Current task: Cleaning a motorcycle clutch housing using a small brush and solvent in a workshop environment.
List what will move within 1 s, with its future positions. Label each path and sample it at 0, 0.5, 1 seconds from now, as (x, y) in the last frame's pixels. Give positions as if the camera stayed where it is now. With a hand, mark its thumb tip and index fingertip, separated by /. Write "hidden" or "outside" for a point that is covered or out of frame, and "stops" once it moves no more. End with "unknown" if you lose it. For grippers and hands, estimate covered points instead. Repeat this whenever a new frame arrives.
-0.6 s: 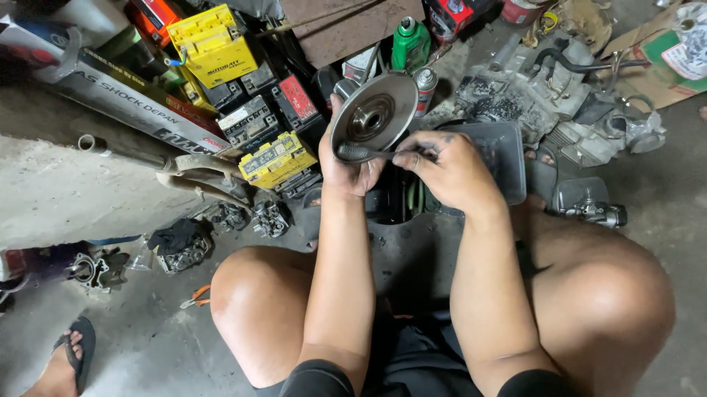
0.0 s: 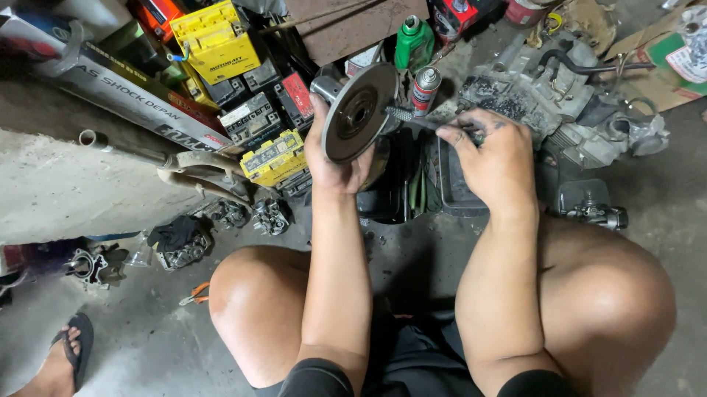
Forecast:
small dark brush: (426, 122) (401, 160) (412, 122)
left hand: (310, 99)/(349, 84) (314, 106)/(346, 104) (332, 114)/(363, 108)
right hand: (441, 132)/(451, 128) (419, 166)/(419, 165) (422, 129)/(427, 129)

